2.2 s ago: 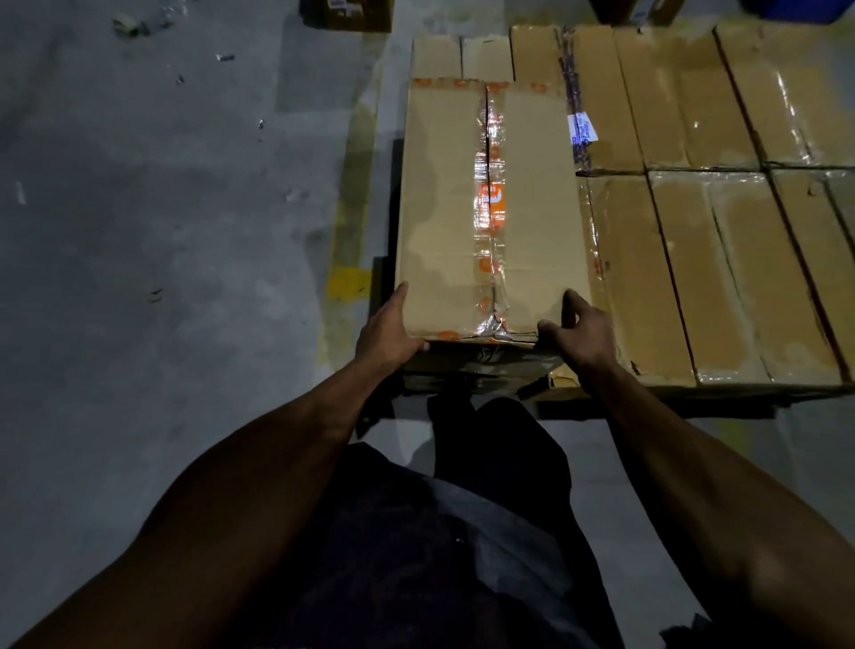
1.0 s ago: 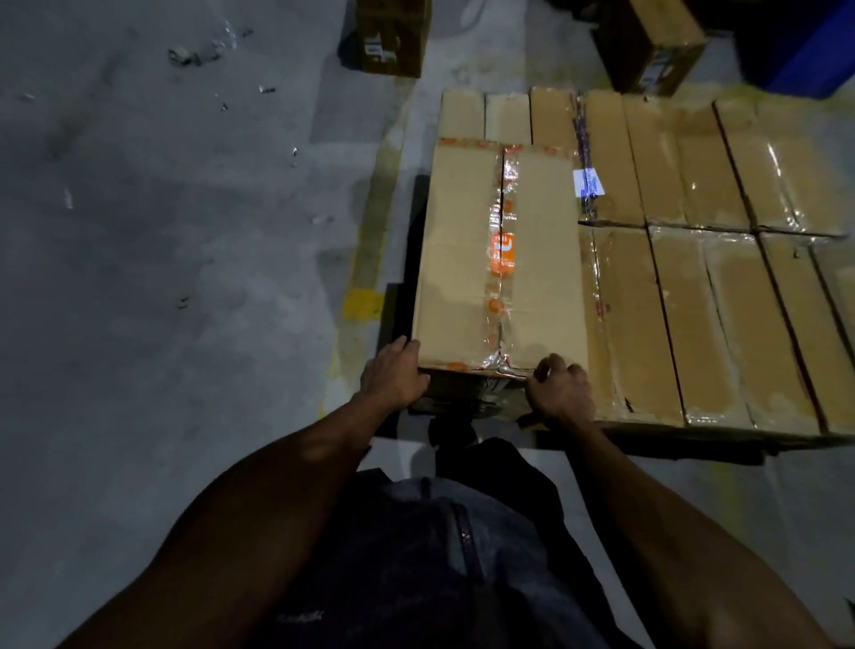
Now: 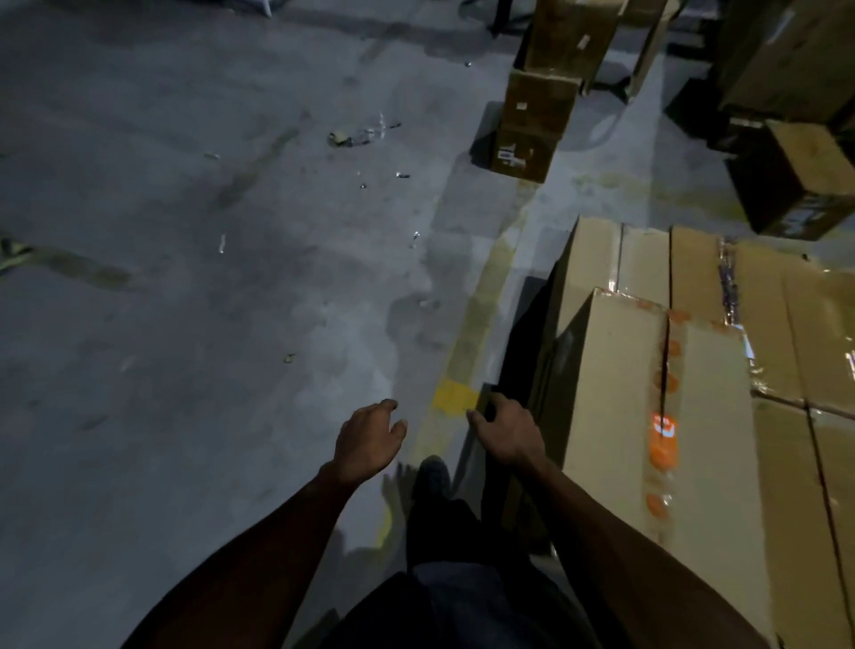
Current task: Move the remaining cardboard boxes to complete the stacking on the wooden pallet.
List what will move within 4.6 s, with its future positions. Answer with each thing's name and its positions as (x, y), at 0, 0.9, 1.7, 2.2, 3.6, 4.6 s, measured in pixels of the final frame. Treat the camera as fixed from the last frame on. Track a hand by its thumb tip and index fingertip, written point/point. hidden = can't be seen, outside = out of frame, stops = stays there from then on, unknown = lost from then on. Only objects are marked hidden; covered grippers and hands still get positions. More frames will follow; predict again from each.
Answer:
brown cardboard box with clear tape: (572, 36) (572, 36) (572, 36) (576, 30) (601, 82) (707, 159)
left hand: (403, 418)/(391, 400) (431, 136)/(428, 138) outside outside outside outside/(758, 28)
right hand: (468, 410)/(488, 399) (468, 140)/(489, 148) (573, 3)/(587, 14) outside outside/(646, 2) (733, 42)/(711, 72)

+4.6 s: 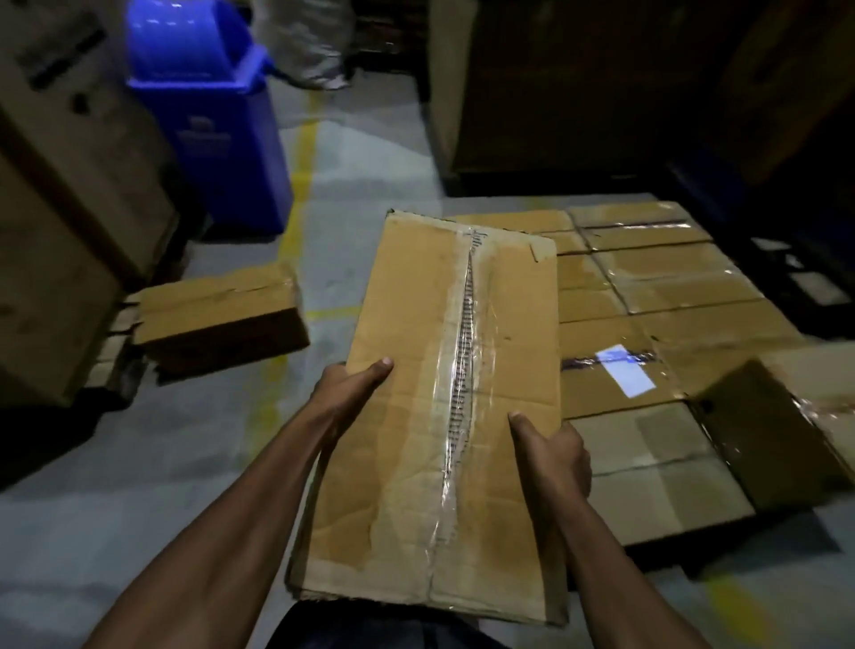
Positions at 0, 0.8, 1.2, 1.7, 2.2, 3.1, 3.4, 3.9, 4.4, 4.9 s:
brown cardboard box with clear tape: (452, 408) (590, 411) (649, 432) (674, 447) (662, 450) (662, 433) (667, 434) stops
left hand: (394, 357)/(383, 374) (582, 341)/(575, 299) (645, 368)/(642, 329) (662, 387)/(662, 352) (653, 400)/(646, 362) (530, 423)/(572, 384) (538, 418)/(576, 385) stops
right hand: (518, 408)/(540, 429) (641, 447)/(639, 491) (689, 480)/(686, 518) (700, 495)/(693, 524) (669, 495)/(705, 540) (598, 516)/(642, 536) (607, 522)/(650, 542) (601, 525)/(640, 543) (605, 526)/(644, 540) (605, 525)/(647, 540)

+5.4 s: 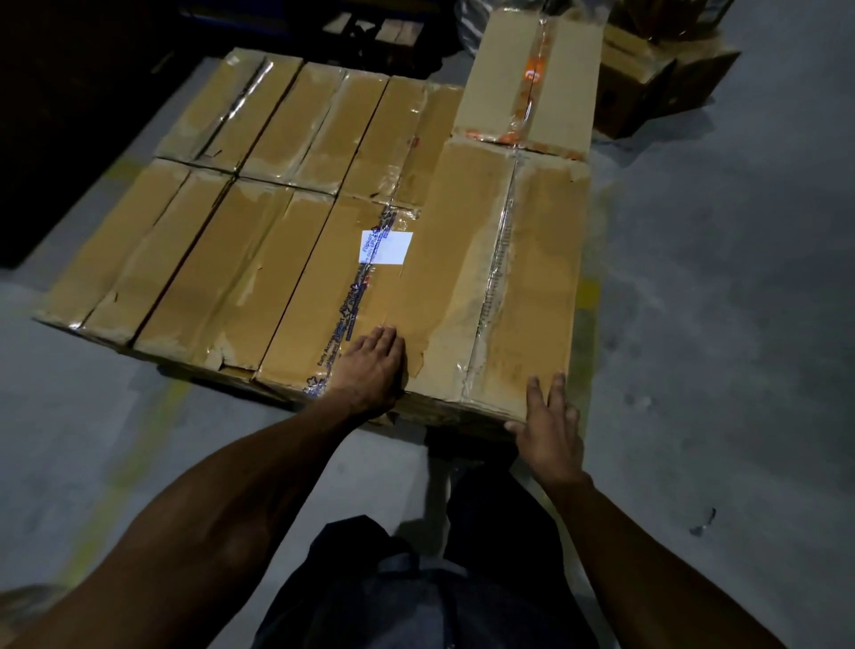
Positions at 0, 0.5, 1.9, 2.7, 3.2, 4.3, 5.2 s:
brown cardboard box with clear tape: (494, 274) (495, 273) (486, 300) stops
left hand: (404, 389)/(400, 327) (401, 391)/(398, 329) (372, 423)/(353, 382) outside outside unknown
right hand: (512, 423)/(537, 375) (520, 422)/(537, 375) (446, 413)/(461, 389) (281, 588)/(271, 534) outside outside outside

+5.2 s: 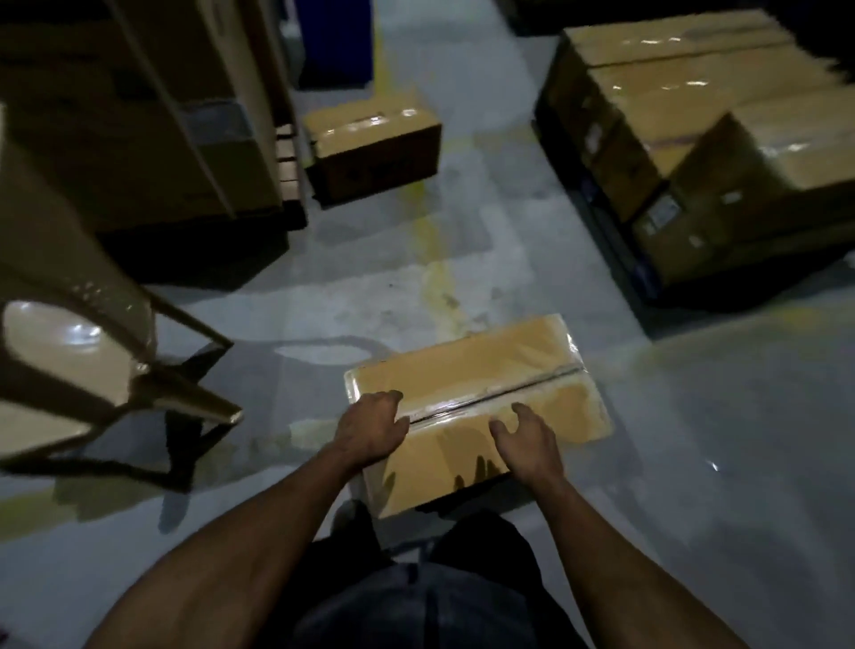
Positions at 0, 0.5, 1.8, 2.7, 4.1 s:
brown cardboard box with clear tape and dark seam: (474, 404) (488, 397) (490, 385) (559, 185) outside
left hand: (408, 416)/(394, 401) (448, 369)/(449, 339) (478, 340)/(456, 343) (532, 121)/(500, 146) outside
right hand: (492, 420)/(514, 406) (516, 439)/(552, 447) (538, 403)/(556, 439) (636, 176)/(655, 214) outside

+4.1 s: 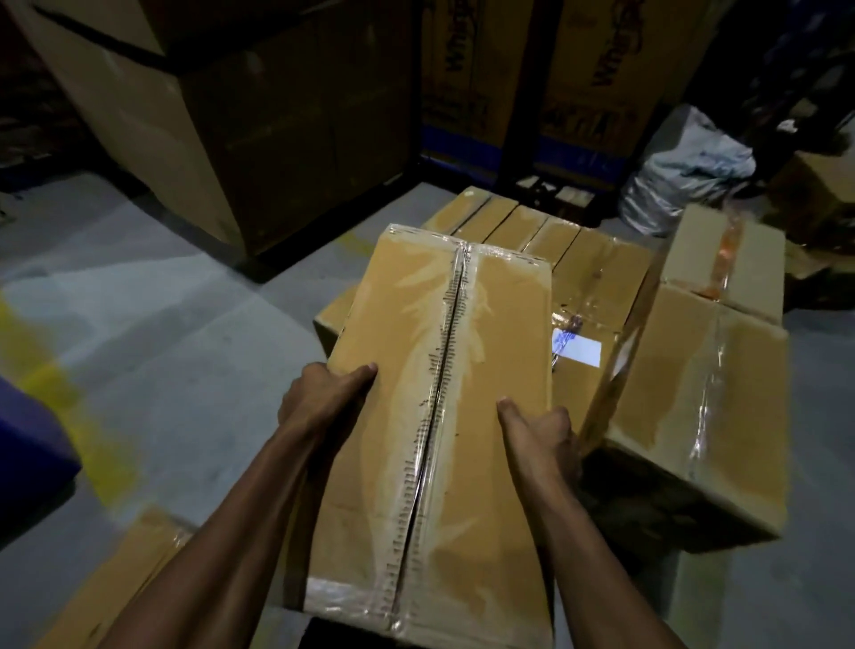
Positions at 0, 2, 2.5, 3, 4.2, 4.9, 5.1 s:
brown cardboard box with clear tape and dark seam: (432, 422) (556, 344) (558, 355) (562, 350) (567, 337) (566, 334) (562, 327)
left hand: (377, 357)/(344, 382) (541, 298)/(520, 289) (541, 311)/(521, 299) (548, 311)/(518, 295) (517, 357)/(503, 323) (533, 358)/(530, 330) (573, 362)/(569, 336)
right hand: (505, 392)/(540, 409) (601, 325)/(633, 344) unknown

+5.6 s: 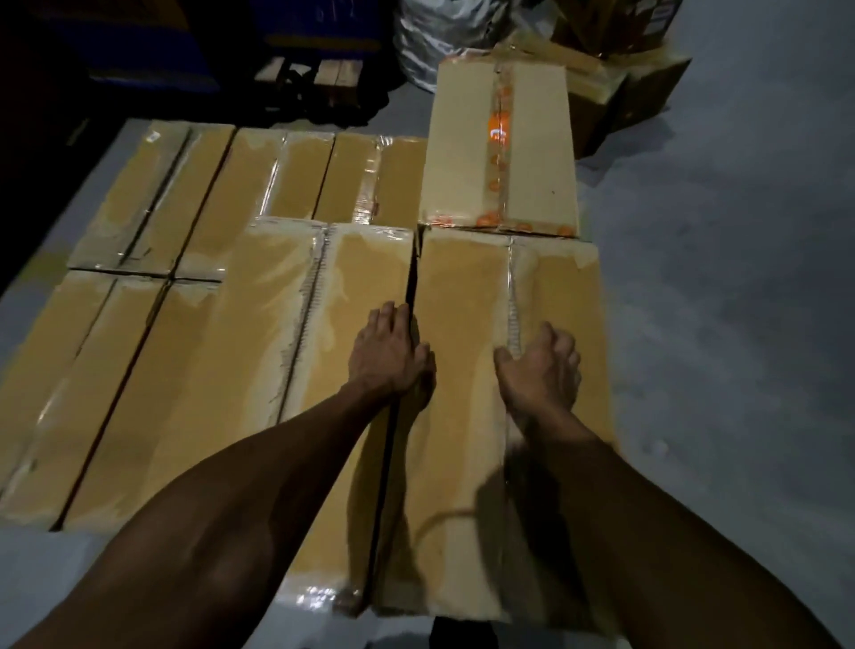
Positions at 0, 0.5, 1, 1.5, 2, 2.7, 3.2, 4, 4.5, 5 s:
cardboard box with orange-printed tape: (500, 142) (500, 142) (500, 142) (500, 142) (500, 142) (499, 143) (499, 144) (491, 166) hidden hidden
brown cardboard box with clear tape: (505, 415) (502, 394) (501, 392) (501, 393) (504, 383) stops
left hand: (426, 338)/(399, 300) (439, 301)/(409, 269) (444, 304)/(410, 270) (442, 302)/(409, 269) (443, 243)/(409, 216) (434, 213)/(413, 229) (437, 217)/(414, 230) (366, 528)/(349, 506) outside outside
right hand: (500, 344)/(547, 321) (529, 288)/(593, 276) (529, 295)/(589, 279) (527, 297)/(585, 277) (531, 241)/(589, 221) (542, 228)/(584, 219) (541, 231)/(585, 221) (396, 509)/(409, 465) outside outside

